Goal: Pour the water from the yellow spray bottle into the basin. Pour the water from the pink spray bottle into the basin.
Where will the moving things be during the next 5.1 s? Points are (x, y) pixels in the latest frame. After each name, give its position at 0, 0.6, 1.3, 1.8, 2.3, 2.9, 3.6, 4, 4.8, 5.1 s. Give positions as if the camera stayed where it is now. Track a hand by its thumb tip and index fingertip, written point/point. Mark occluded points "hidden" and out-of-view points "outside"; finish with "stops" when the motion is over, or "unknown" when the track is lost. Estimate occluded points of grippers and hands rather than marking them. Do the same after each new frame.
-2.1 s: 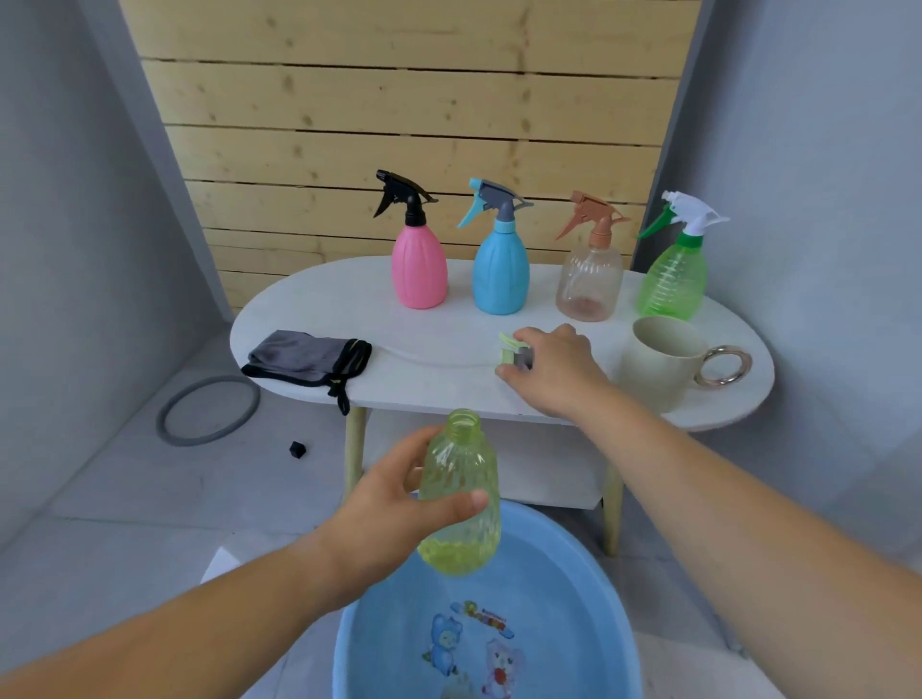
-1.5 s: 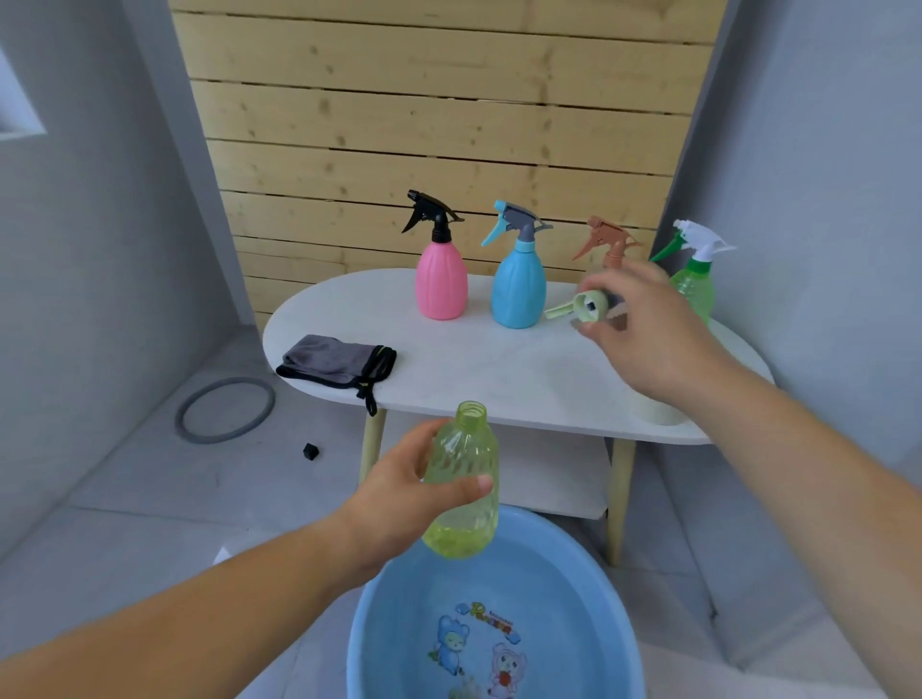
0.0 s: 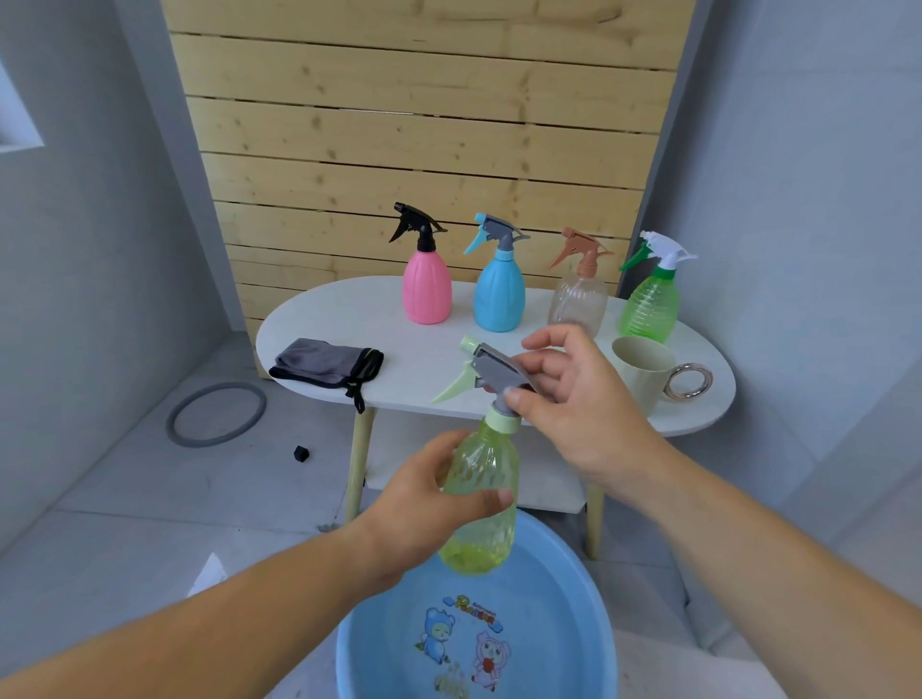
translucent yellow spray bottle: (480, 499) (485, 473) (487, 340) (483, 338) (482, 339) (484, 339) (408, 285) (349, 272) stops
gray and pale green spray head: (494, 373) (498, 348) (489, 247) (478, 249) (475, 249) (479, 247) (403, 196) (333, 200) stops
left hand: (509, 495)/(493, 444) (516, 462)/(499, 412) (508, 333)/(494, 304) (510, 334)/(490, 298) (502, 349)/(487, 309) (501, 346)/(486, 307) (422, 311)/(403, 273) (364, 294)/(342, 261) (364, 292)/(349, 264) (369, 289)/(325, 258)
right hand: (506, 394)/(516, 354) (504, 389)/(485, 340) (494, 280)/(488, 242) (469, 282)/(481, 240) (470, 283)/(483, 239) (479, 287)/(478, 259) (427, 290)/(418, 283) (364, 287)/(344, 268) (363, 277)/(356, 278) (417, 274)/(427, 270)

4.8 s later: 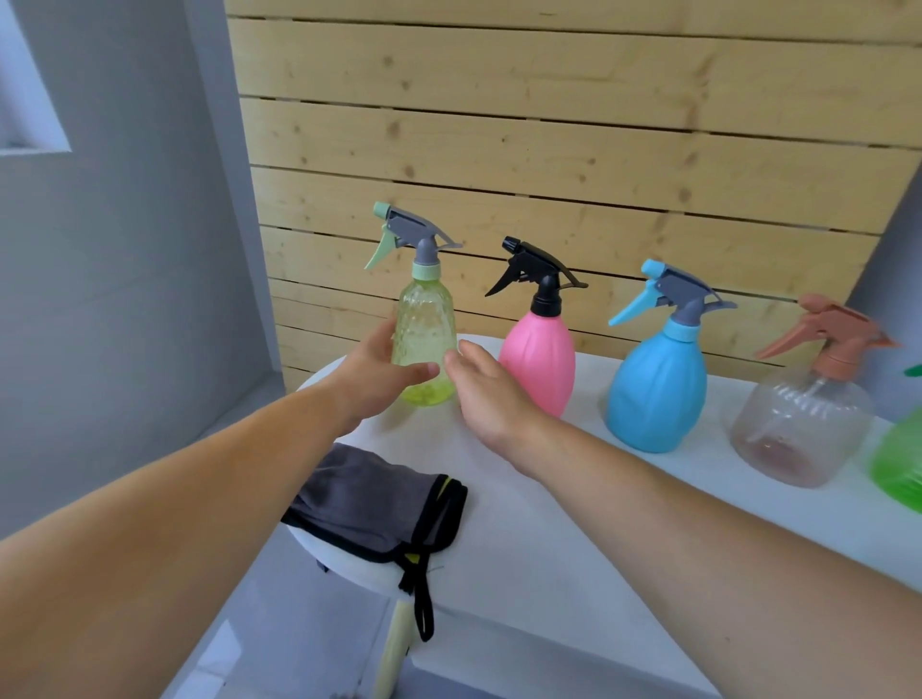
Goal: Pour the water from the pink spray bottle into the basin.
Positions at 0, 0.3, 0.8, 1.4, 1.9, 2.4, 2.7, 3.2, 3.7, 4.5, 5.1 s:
pink spray bottle: (537, 362) (537, 362) (529, 368) (742, 523) hidden hidden outside outside outside outside outside
black spray head: (536, 270) (536, 270) (536, 270) outside hidden outside outside outside outside (750, 548) (750, 548)
left hand: (439, 368)/(421, 322) (448, 365)/(387, 311) (520, 395)/(504, 333) (771, 628)/(729, 410) unknown
right hand: (445, 354)/(432, 351) (540, 360)/(553, 349) (543, 338)/(552, 331) (895, 425)/(812, 468) unknown

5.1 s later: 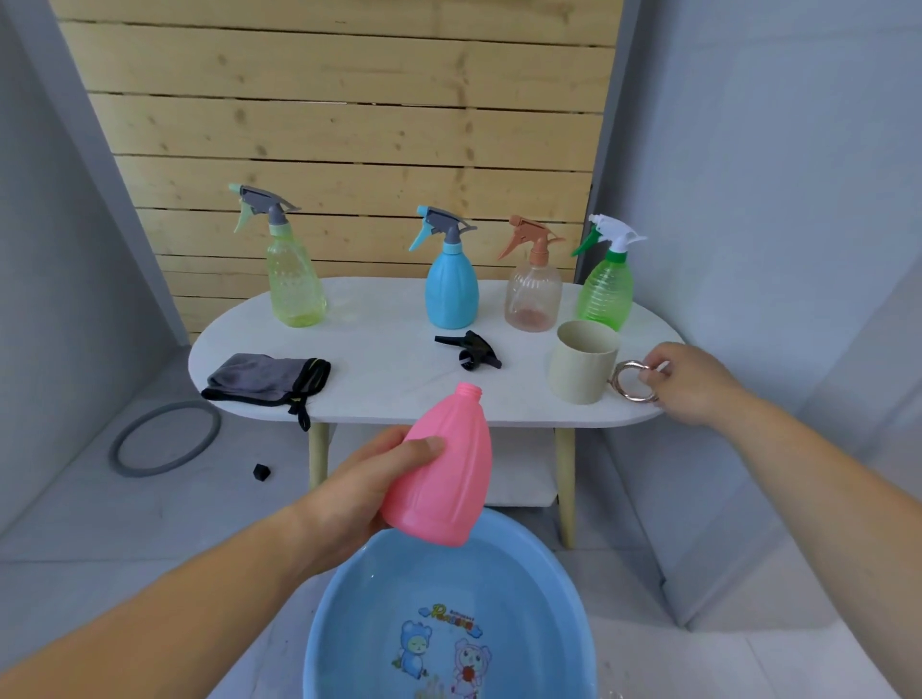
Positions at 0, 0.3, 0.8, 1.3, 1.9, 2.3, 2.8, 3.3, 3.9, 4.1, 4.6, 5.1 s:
pink spray bottle: (442, 468) (437, 460) (438, 489) (435, 503) (442, 514) (435, 511) (397, 501) (374, 523) (398, 540) stops
cream mug with metallic ring handle: (582, 362) (540, 389) (505, 604) (495, 630) (499, 632) (492, 643) (458, 567) (484, 436) (465, 421) (463, 420) (457, 415) (457, 407)
left hand: (437, 446)/(445, 435) (432, 446)/(438, 429) (433, 480)/(443, 450) (435, 504)/(445, 459) (442, 517)/(450, 473) (435, 513)/(446, 469) (397, 513)/(408, 448) (388, 557)/(392, 465) (408, 581)/(410, 482) (407, 581)/(410, 484) (405, 580)/(404, 487) (401, 578)/(401, 485)
right hand: (640, 373)/(642, 375) (606, 394)/(607, 412) (523, 589)/(544, 606) (508, 622)/(525, 642) (513, 625)/(526, 643) (511, 634)/(533, 647) (506, 562)/(512, 587) (572, 440)/(564, 473) (554, 421)/(543, 454) (549, 423)/(543, 458) (540, 420)/(531, 444) (537, 420)/(537, 449)

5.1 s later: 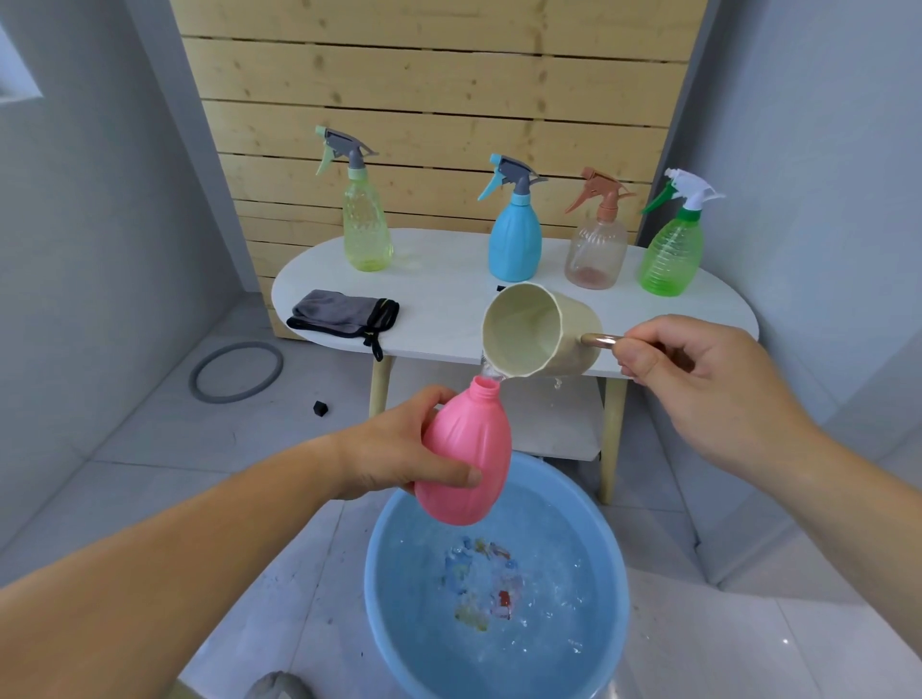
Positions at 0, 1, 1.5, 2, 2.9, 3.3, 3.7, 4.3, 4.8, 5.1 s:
pink spray bottle: (464, 453) (468, 454) (467, 452) (466, 456) (467, 464) (490, 499) (495, 547) (474, 564) (469, 555) (462, 545)
cream mug with metallic ring handle: (540, 331) (546, 319) (545, 309) (542, 302) (526, 387) (534, 502) (537, 540) (536, 560) (525, 545) (522, 507)
left hand: (473, 483)/(471, 408) (479, 483)/(473, 412) (478, 483)/(474, 409) (478, 486)/(475, 412) (481, 493)/(468, 423) (501, 528)/(490, 458) (504, 573)/(490, 505) (478, 589)/(472, 529) (476, 579)/(466, 519) (467, 566)/(460, 508)
right hand: (618, 345)/(616, 370) (616, 341)/(610, 350) (619, 343)/(610, 348) (616, 352)/(613, 350) (592, 386)/(588, 420) (556, 486)/(556, 506) (556, 535)/(561, 560) (550, 552)/(560, 576) (551, 542)/(557, 566) (561, 508)/(562, 528)

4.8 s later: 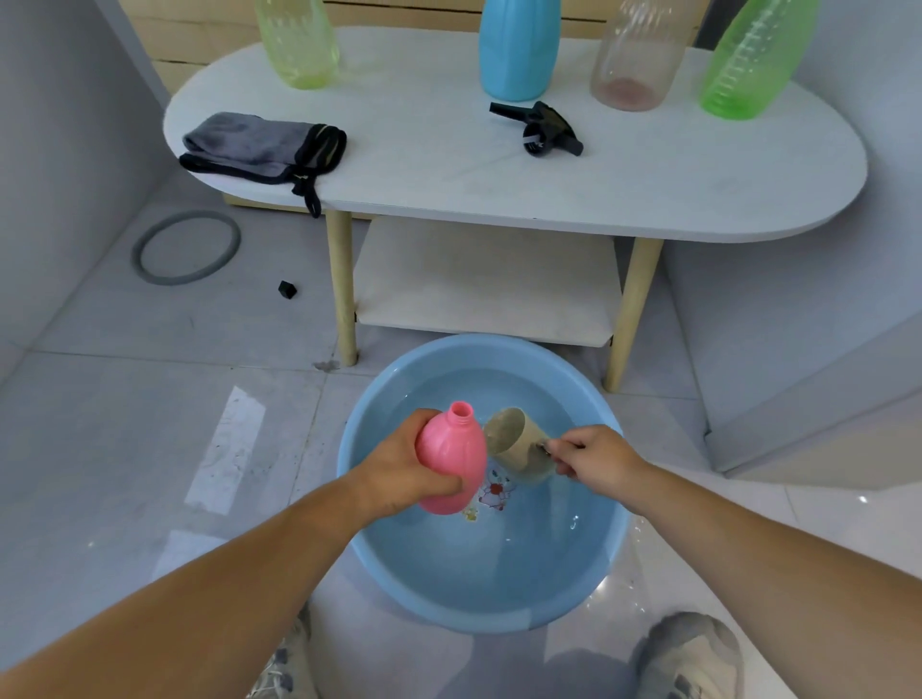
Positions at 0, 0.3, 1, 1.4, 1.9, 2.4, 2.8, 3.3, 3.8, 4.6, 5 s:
pink spray bottle: (452, 458) (443, 448) (451, 436) (448, 433) (448, 432) (445, 432) (447, 435) stops
cream mug with metallic ring handle: (519, 444) (517, 406) (494, 350) (496, 349) (503, 339) (505, 332) (506, 327) (504, 319) (498, 309) (486, 321) (523, 438)
left hand: (459, 485)/(449, 419) (449, 473)/(441, 407) (461, 468)/(448, 396) (459, 465)/(446, 392) (460, 464)/(445, 391) (461, 463)/(442, 391) (460, 464)/(444, 395) (462, 464)/(444, 393) (460, 465)/(445, 396) stops
right hand: (549, 440)/(555, 465) (564, 408)/(564, 431) (571, 352)/(571, 385) (569, 351)/(571, 383) (576, 345)/(572, 368) (578, 338)/(569, 356) (575, 337)/(568, 349) (572, 340)/(567, 351) (570, 346)/(564, 351) (545, 372)/(554, 380) (546, 431)/(548, 452)

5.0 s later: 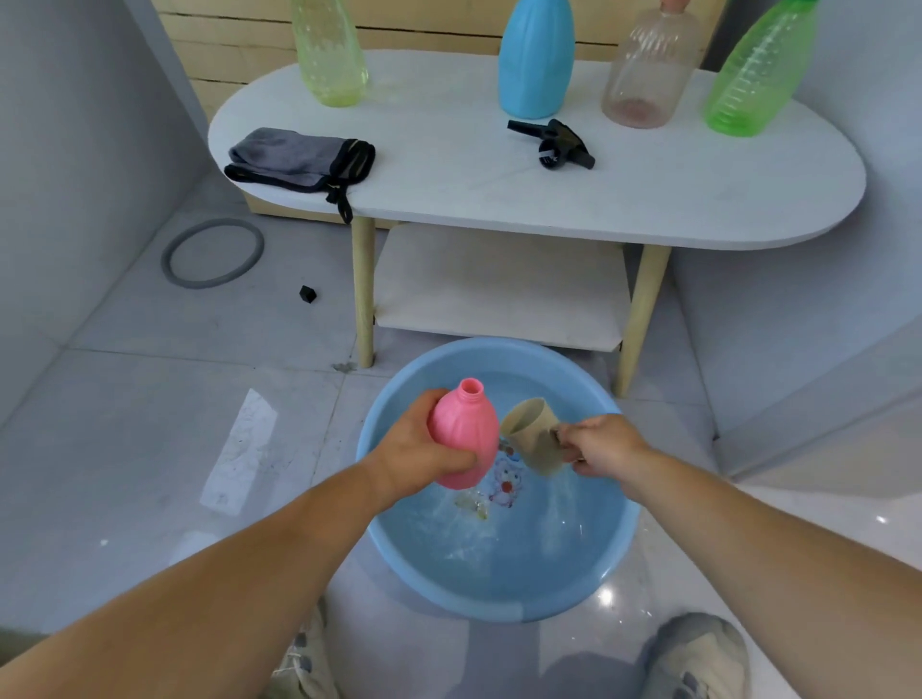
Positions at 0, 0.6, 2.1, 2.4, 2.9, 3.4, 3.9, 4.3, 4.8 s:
cream mug with metallic ring handle: (534, 435) (546, 445) (532, 349) (533, 338) (532, 333) (534, 329) (533, 331) (539, 346) (569, 340)
right hand: (556, 430)/(558, 449) (558, 442)/(559, 469) (607, 356)/(602, 380) (601, 347)/(600, 375) (595, 348)/(598, 377) (594, 348)/(597, 369) (593, 352)/(589, 368) (587, 355)/(589, 377) (602, 379)/(603, 383)

